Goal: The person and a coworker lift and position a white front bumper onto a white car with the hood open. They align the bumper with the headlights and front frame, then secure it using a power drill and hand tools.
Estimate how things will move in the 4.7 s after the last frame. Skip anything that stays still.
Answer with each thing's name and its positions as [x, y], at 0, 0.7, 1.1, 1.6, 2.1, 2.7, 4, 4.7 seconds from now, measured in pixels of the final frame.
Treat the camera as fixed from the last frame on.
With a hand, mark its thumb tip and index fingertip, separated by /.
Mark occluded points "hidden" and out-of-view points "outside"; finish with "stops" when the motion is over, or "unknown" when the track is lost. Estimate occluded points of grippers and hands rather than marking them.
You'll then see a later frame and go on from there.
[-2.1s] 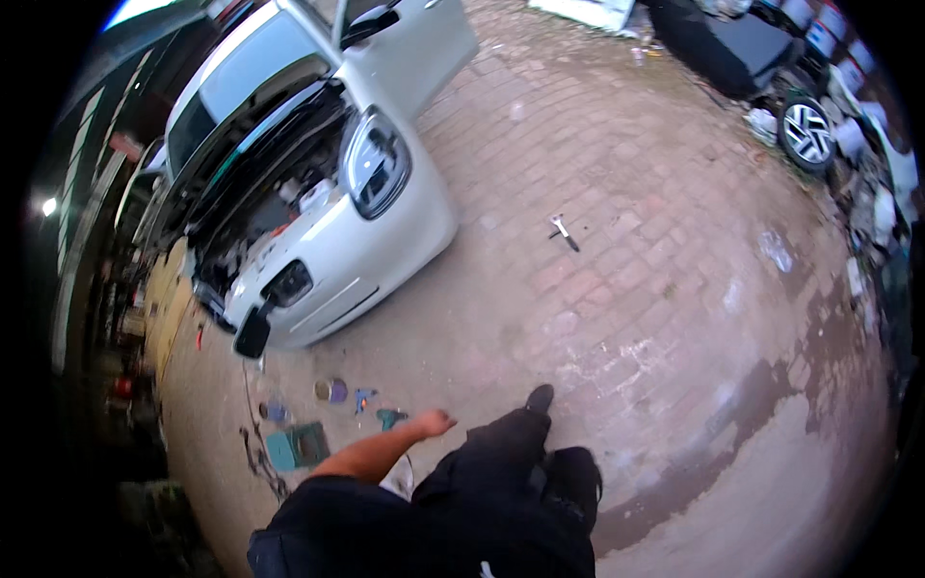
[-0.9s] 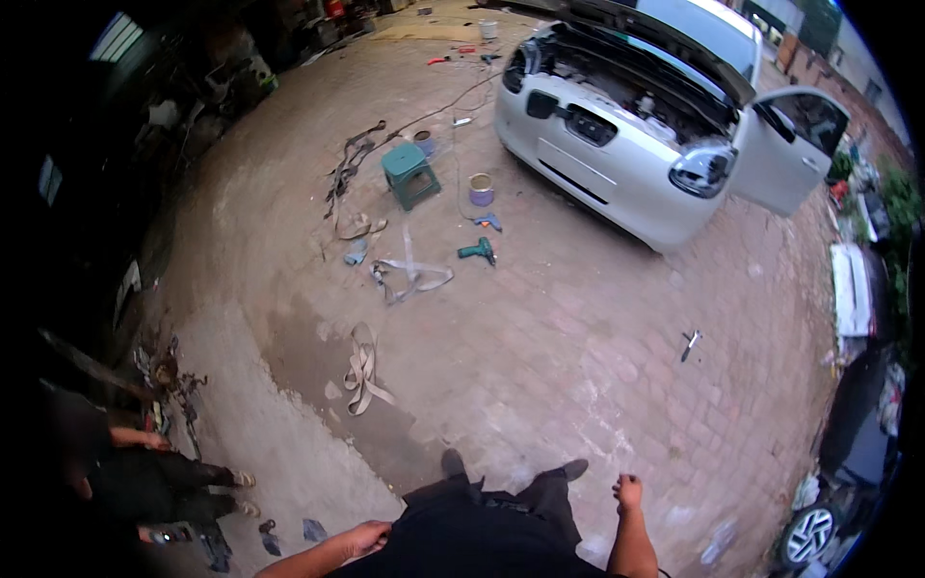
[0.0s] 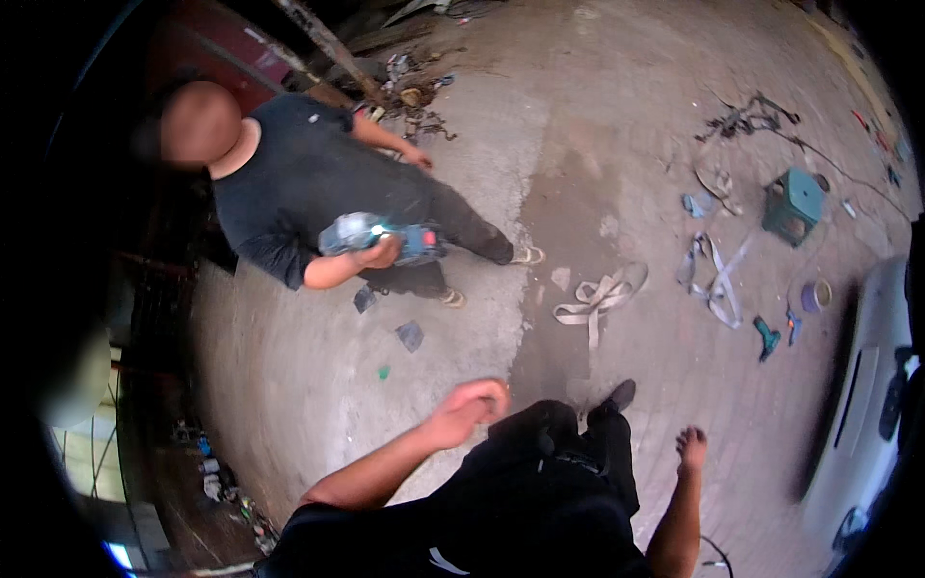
blue-gray cordless impact wrench: [379, 238] [440, 283] [658, 373] [694, 489] [723, 503] [738, 455] [750, 449] [750, 449]
left hand: [493, 404]/[498, 410] [406, 301]/[397, 262] [619, 394]/[606, 349] [631, 391]/[635, 395] [607, 412]/[602, 414] [678, 436]/[672, 437] outside outside
right hand: [689, 427]/[688, 426] [596, 370]/[616, 356] [595, 431]/[669, 392] [675, 494]/[694, 466] [708, 497]/[714, 496] [733, 458]/[732, 456] outside outside

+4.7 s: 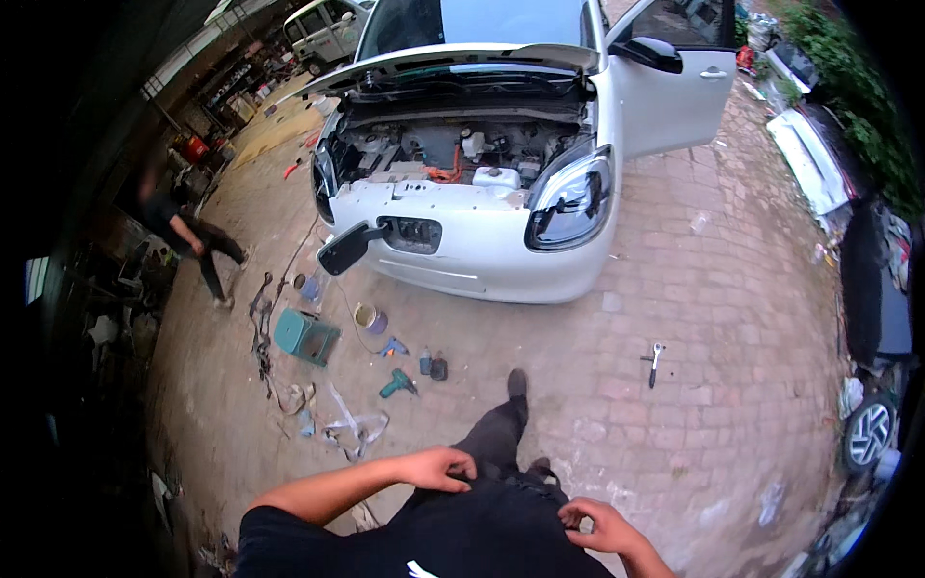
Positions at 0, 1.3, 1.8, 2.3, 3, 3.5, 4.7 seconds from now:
left hand: [462, 488]/[465, 486] [501, 475]/[493, 475] [413, 552]/[407, 550] outside [279, 527]/[285, 531] [251, 486]/[253, 488] [211, 365]/[215, 364]
right hand: [565, 529]/[565, 520] [552, 436]/[553, 422] [417, 528]/[417, 516] [394, 463]/[399, 459] [346, 443]/[354, 445] [314, 477]/[325, 477] [297, 502]/[301, 506]

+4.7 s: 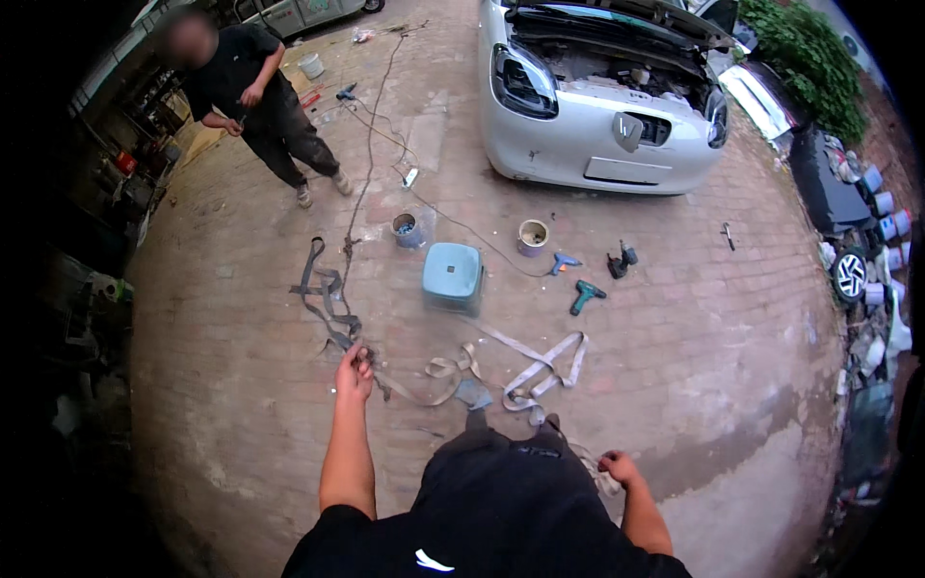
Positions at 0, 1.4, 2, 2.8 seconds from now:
small teal lighter: hidden hidden [253, 211] [351, 296]
left hand: [351, 351]/[358, 346] [244, 276]/[267, 266] [230, 249]/[240, 248] [353, 309]/[341, 296]
right hand: [598, 459]/[599, 463] [607, 442]/[606, 445] [604, 448]/[604, 452] [589, 452]/[592, 455]

